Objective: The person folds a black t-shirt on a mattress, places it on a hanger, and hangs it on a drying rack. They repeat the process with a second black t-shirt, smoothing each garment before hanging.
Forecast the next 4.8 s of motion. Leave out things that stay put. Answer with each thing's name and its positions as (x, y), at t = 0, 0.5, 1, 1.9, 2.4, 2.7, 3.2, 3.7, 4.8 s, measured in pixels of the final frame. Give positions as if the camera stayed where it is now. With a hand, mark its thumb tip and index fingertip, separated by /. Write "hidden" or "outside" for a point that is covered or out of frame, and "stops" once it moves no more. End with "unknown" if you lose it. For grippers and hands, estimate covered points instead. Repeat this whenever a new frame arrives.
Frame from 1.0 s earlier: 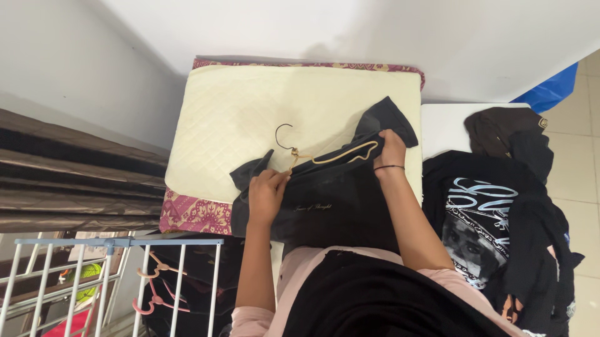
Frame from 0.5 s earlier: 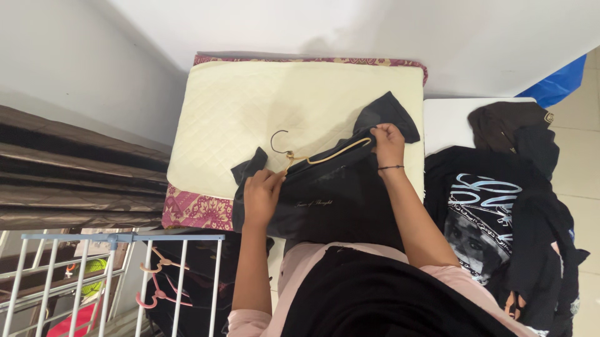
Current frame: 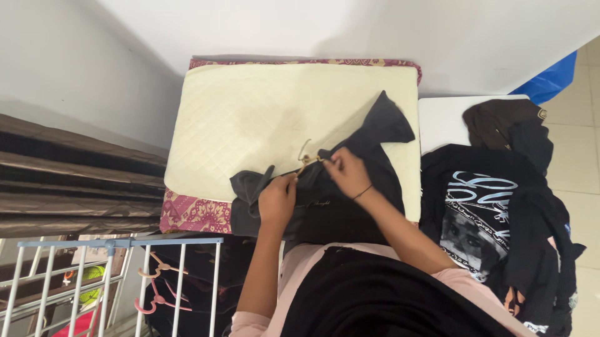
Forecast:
black t-shirt with gold lettering: (323, 198) (321, 197) (325, 198) (313, 214) (318, 235) (310, 259) outside outside outside
gold wire hanger: (307, 165) (290, 169) (274, 162) (280, 173) (276, 210) (267, 254) outside outside outside
left hand: (293, 178)/(293, 176) (272, 180)/(272, 175) (261, 181)/(261, 175) (232, 217)/(218, 202) (237, 250)/(225, 244) (246, 301)/(232, 294) outside outside outside
right hand: (328, 162)/(336, 160) (338, 166)/(348, 145) (356, 147)/(358, 129) (327, 166)/(328, 159) (323, 192)/(323, 185) (311, 224)/(309, 216) (284, 296)/(277, 290) outside outside

